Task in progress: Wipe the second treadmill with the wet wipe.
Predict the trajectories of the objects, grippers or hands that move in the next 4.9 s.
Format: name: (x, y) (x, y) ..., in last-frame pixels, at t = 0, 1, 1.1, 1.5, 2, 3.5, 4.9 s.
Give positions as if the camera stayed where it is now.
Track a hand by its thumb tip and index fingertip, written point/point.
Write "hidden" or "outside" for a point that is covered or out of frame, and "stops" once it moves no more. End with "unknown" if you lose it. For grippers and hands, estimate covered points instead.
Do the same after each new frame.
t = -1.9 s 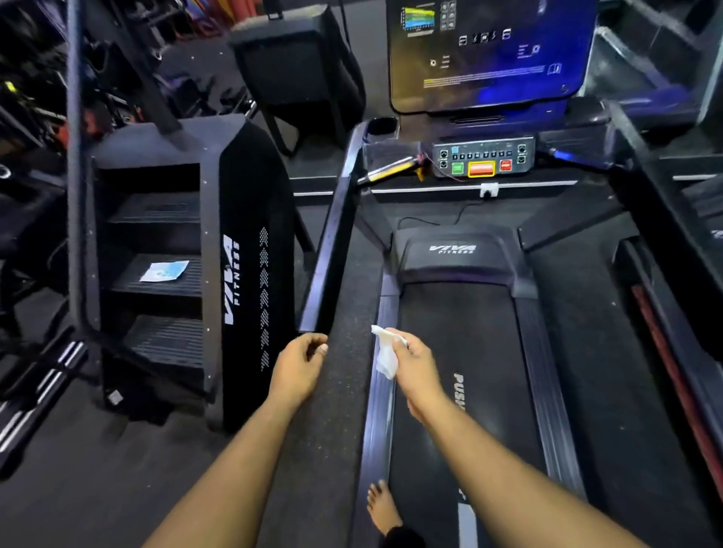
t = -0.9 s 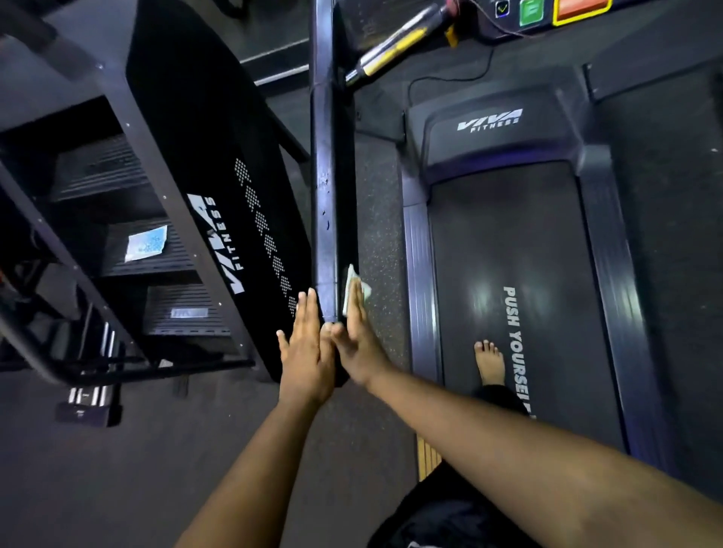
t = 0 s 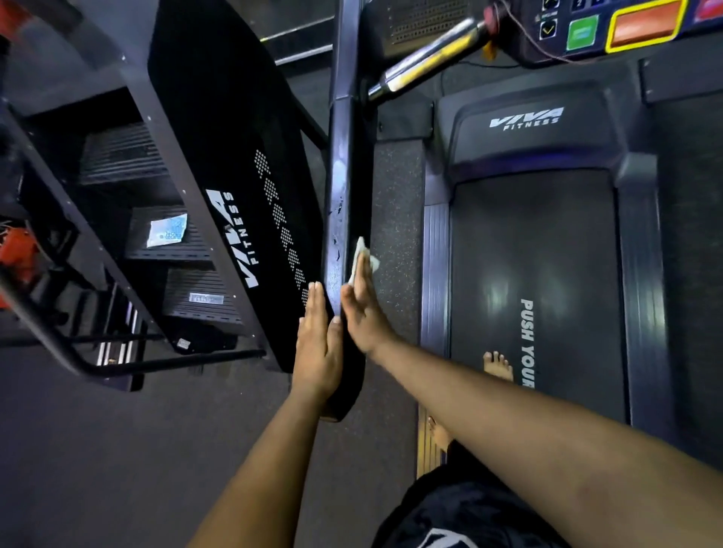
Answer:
white wet wipe: (363, 259) (336, 203) (334, 217) (338, 184) (354, 139) (360, 184) (333, 280)
left hand: (333, 315)/(316, 285) (336, 290)/(320, 262) (336, 291)/(317, 262) (335, 292)/(315, 262) (346, 211)/(331, 184) (343, 213)/(324, 189) (334, 349)/(315, 310)
right hand: (339, 279)/(363, 253) (323, 266)/(330, 208) (331, 290)/(327, 227) (316, 235)/(335, 181) (329, 153)/(359, 135) (336, 209)/(360, 187) (329, 327)/(324, 294)

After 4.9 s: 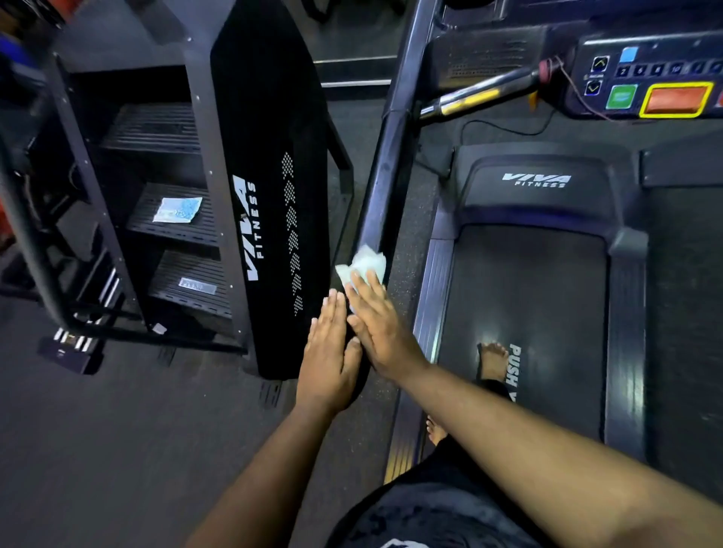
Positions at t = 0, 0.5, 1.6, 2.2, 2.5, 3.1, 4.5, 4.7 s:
white wet wipe: (363, 269) (378, 273) (460, 229) (526, 110) (518, 110) (498, 67) (433, 113) (475, 101)
left hand: (353, 335)/(338, 296) (343, 346)/(332, 307) (437, 205)/(435, 222) (524, 110)/(482, 74) (511, 91)/(487, 76) (469, 44)/(463, 44) (417, 105)/(414, 64) (419, 102)/(415, 63)
right hand: (351, 313)/(350, 281) (369, 317)/(373, 291) (469, 225)/(468, 213) (549, 103)/(533, 97) (525, 78)/(516, 91) (530, 49)/(502, 41) (435, 128)/(442, 100) (467, 134)/(479, 89)

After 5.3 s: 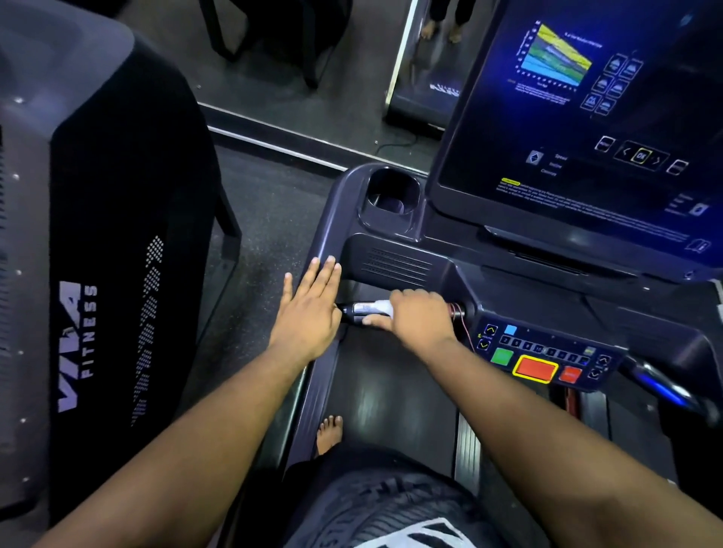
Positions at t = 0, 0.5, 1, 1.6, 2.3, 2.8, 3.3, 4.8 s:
white wet wipe: (382, 307) (349, 310) (370, 309) (395, 308) (382, 303) (365, 212) (376, 202) (495, 289)
left hand: (332, 305)/(332, 263) (332, 306)/(332, 262) (332, 306)/(334, 262) (335, 304)/(335, 262) (337, 305)/(332, 261) (356, 267)/(342, 219) (355, 265)/(341, 214) (491, 273)/(485, 286)
right hand: (365, 321)/(401, 309) (343, 328)/(361, 301) (347, 315)/(347, 303) (385, 338)/(408, 307) (399, 307)/(381, 284) (352, 235)/(370, 199) (354, 245)/(381, 191) (499, 286)/(506, 292)

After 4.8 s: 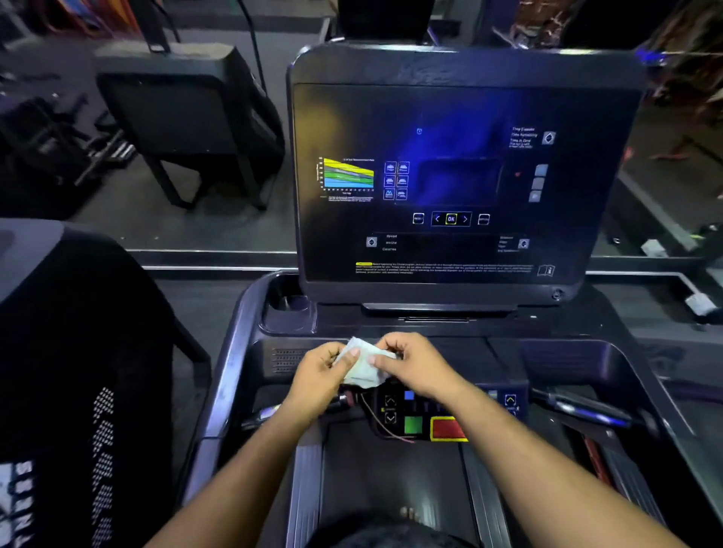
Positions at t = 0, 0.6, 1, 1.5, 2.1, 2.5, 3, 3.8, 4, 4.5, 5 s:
white wet wipe: (365, 363) (371, 346) (406, 360) (428, 369) (399, 347) (464, 347) (506, 360) (423, 407) (395, 407) (403, 403) (431, 399)
left hand: (357, 349)/(357, 363) (383, 402)/(353, 347) (381, 401)/(356, 345) (382, 402)/(360, 345) (381, 403)/(360, 346) (380, 402)/(359, 344) (381, 402)/(361, 346) (378, 400)/(362, 346) (371, 393)/(361, 348) (373, 397)/(361, 348) (378, 406)/(370, 351)
right hand: (368, 359)/(375, 363) (361, 368)/(367, 346) (380, 413)/(404, 357) (395, 424)/(423, 371) (364, 378)/(386, 339) (418, 367)/(451, 342) (463, 394)/(503, 354) (395, 473)/(408, 409) (366, 477)/(379, 412) (372, 477)/(389, 407) (396, 465)/(417, 400)

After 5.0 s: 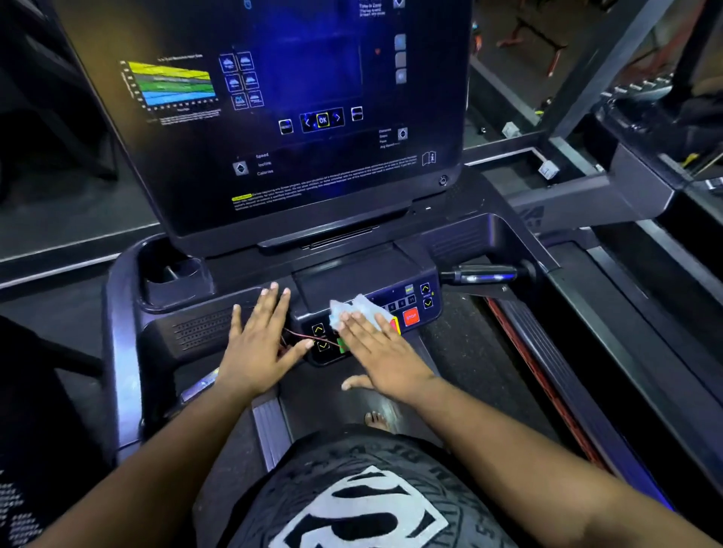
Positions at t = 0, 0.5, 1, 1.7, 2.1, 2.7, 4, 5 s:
white wet wipe: (358, 313) (429, 298) (430, 270) (400, 266) (381, 212) outside outside outside
left hand: (308, 338)/(284, 289) (326, 331)/(302, 291) (330, 331)/(310, 290) (392, 265)/(372, 248) (359, 193)/(361, 186) (301, 91)/(272, 4) (343, 60)/outside (347, 59)/outside
right hand: (342, 383)/(346, 319) (392, 353)/(416, 301) (387, 321)/(407, 271) (400, 252)/(387, 247) (377, 201)/(377, 203) outside outside (385, 3)/outside

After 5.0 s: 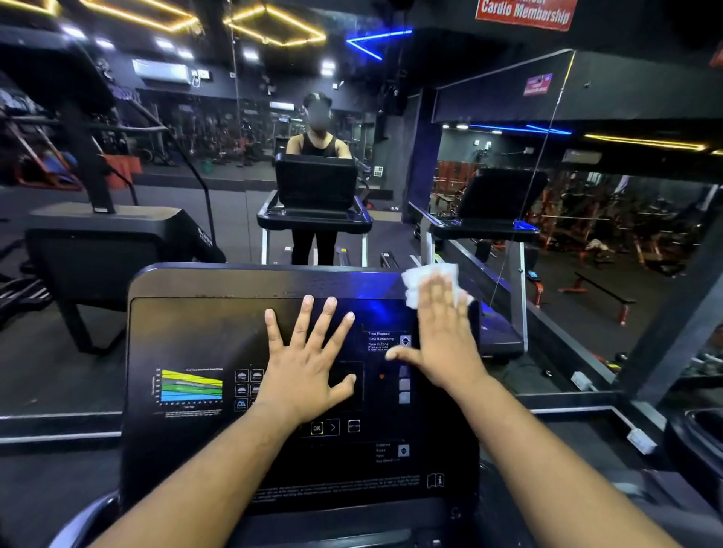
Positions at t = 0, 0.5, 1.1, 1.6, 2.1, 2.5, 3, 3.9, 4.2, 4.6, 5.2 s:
white wet wipe: (432, 285) (355, 296) (323, 273) (290, 265) (180, 276) (149, 289) (208, 296) (193, 522) (225, 353) (231, 492) (300, 307)
left hand: (350, 378)/(343, 314) (345, 375)/(331, 313) (227, 373)/(208, 313) (180, 394)/(174, 329) (149, 429)/(139, 358) (128, 453)/(124, 379) (135, 462)/(134, 380) (121, 537)/(125, 436) (156, 503)/(150, 414) (169, 502)/(160, 418) (225, 448)/(212, 373)
right hand: (385, 351)/(428, 281) (339, 374)/(357, 293) (283, 335)/(328, 268) (239, 329)/(293, 260) (142, 364)/(185, 276) (115, 376)/(157, 291) (171, 381)/(215, 297) outside/(194, 516) (202, 443)/(227, 352) outside/(233, 491) (264, 378)/(305, 303)

